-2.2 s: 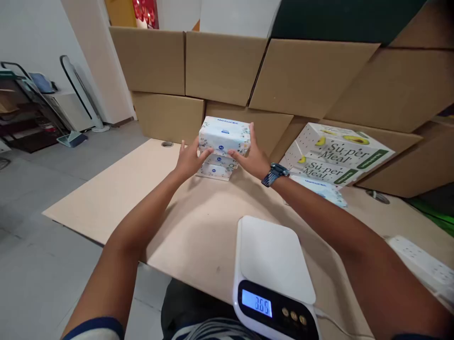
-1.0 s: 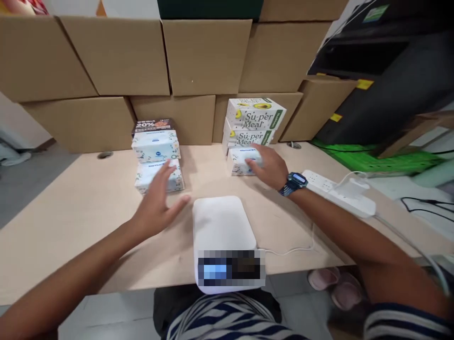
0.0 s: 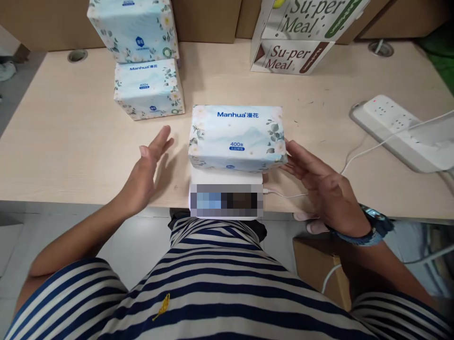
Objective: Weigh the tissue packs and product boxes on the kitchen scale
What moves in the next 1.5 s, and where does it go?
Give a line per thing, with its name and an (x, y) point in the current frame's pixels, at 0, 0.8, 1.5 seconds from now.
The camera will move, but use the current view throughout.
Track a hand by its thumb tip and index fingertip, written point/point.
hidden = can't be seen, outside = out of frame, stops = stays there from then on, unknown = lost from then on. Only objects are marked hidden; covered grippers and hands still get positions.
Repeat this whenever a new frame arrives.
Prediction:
left hand: (141, 148)/(170, 126) (152, 151)/(163, 128) (149, 152)/(163, 129)
right hand: (325, 177)/(294, 142) (342, 179)/(321, 140) (343, 177)/(329, 136)

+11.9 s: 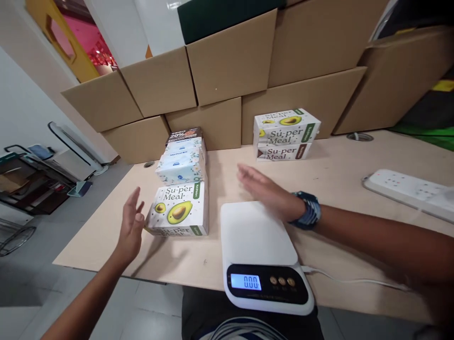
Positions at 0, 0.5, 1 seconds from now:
avocado Super Meal box: (286, 127) (286, 119) (286, 107)

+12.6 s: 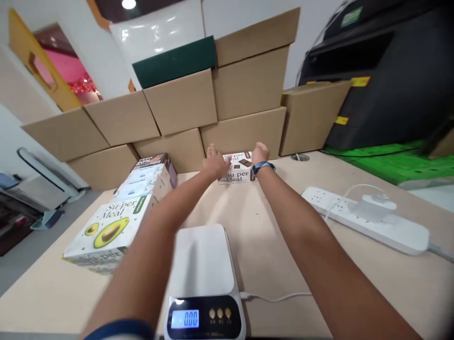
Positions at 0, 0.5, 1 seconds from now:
chocolate Super Meal box: (238, 167) (231, 170) (223, 182)

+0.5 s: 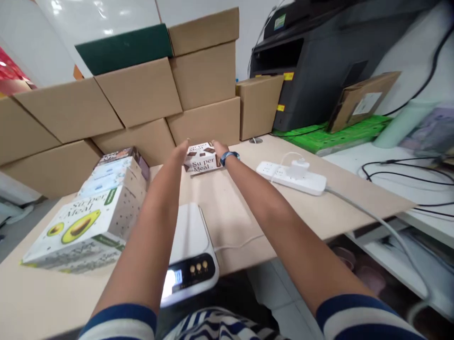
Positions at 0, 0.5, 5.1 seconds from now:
chocolate Super Meal box: (201, 158) (190, 162) hidden

